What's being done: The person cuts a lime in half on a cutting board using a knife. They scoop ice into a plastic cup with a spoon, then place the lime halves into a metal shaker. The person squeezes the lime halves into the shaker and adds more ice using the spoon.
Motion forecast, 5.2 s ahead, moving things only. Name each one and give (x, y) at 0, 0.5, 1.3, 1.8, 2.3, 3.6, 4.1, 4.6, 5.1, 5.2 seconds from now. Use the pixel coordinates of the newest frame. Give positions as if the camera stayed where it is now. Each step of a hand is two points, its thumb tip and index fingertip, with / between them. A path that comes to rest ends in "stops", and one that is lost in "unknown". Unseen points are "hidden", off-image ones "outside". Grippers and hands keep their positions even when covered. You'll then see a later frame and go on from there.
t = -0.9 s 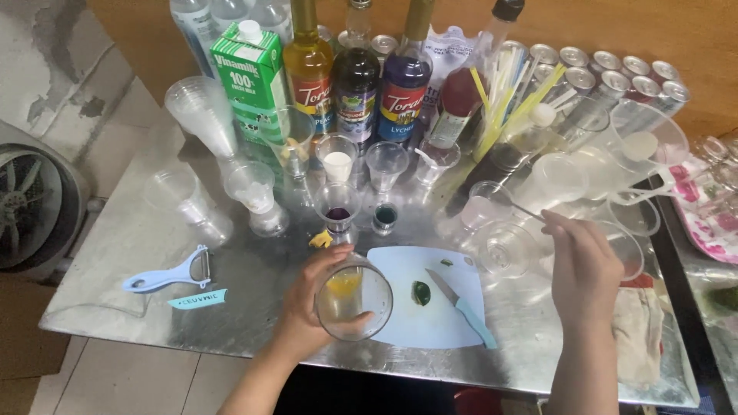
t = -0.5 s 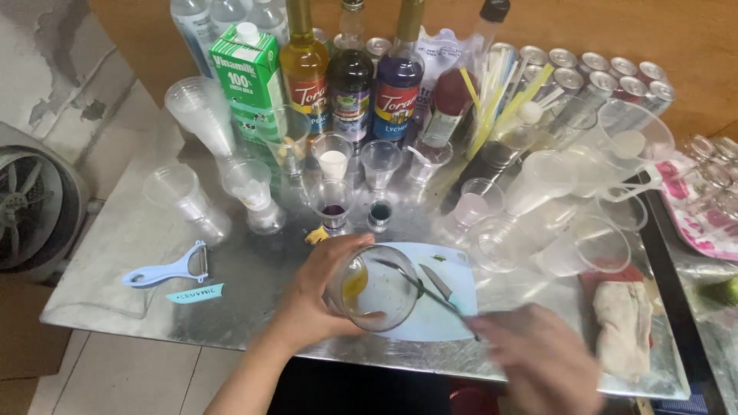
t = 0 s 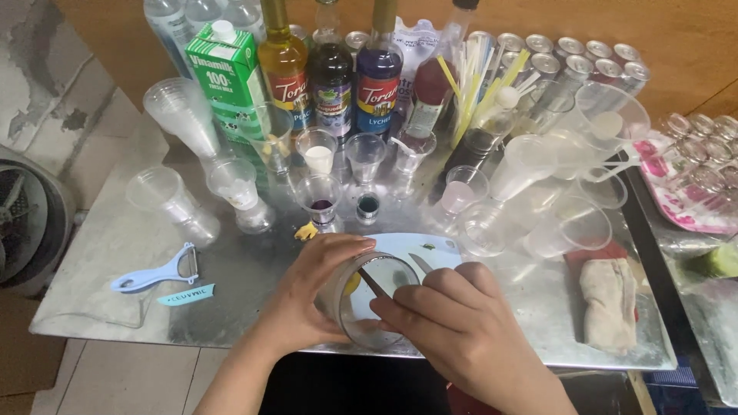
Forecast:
clear glass tumbler: (369, 295) (365, 298) (339, 274) (331, 269) (331, 263) (407, 253) (375, 259) (333, 282) (319, 276) (312, 268)
long metal spoon: (378, 289) (384, 295) (357, 278) (343, 275) (338, 287) (506, 269) (614, 287) (689, 251) (706, 263) (710, 266)
left hand: (378, 331)/(372, 248) (377, 319)/(373, 254) (356, 289)/(336, 240) (347, 283)/(320, 233) (351, 277)/(317, 223) (413, 287)/(412, 221) (388, 299)/(369, 224) (353, 315)/(324, 239) (334, 310)/(307, 234) (336, 299)/(298, 234)
right hand: (393, 317)/(379, 304) (397, 319)/(382, 301) (369, 295)/(356, 280) (363, 295)/(348, 280) (366, 319)/(351, 301) (562, 288)/(536, 283) (666, 324)/(644, 311) outside/(715, 259) (725, 253)/(706, 244) outside/(733, 284)

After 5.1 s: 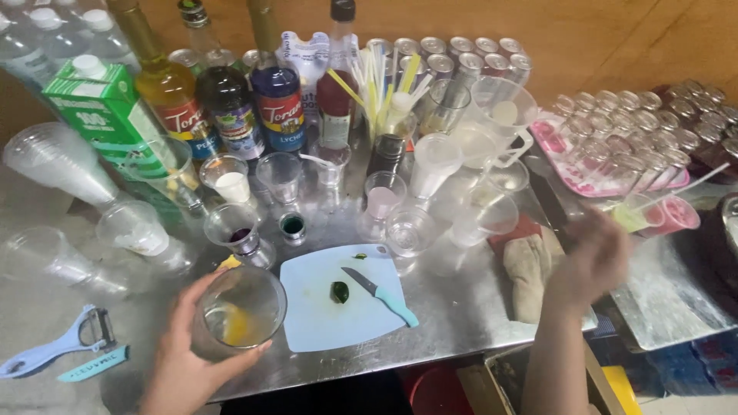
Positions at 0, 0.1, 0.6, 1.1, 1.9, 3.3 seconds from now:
clear glass tumbler: (240, 314) (233, 306) (240, 288) (210, 289) (204, 289) (204, 289)
long metal spoon: (588, 232) (590, 235) (357, 234) (338, 230) (343, 227) (328, 272)
left hand: (262, 347)/(219, 272) (262, 334)/(212, 273) (266, 311)/(214, 263) (236, 312)/(185, 274) (234, 321)/(157, 273) (226, 327)/(122, 282)
right hand: (606, 219)/(591, 213) (635, 257)/(616, 245) (411, 246)/(393, 240) (397, 238)/(379, 235) (411, 221)/(384, 230) (330, 167)/(331, 167)

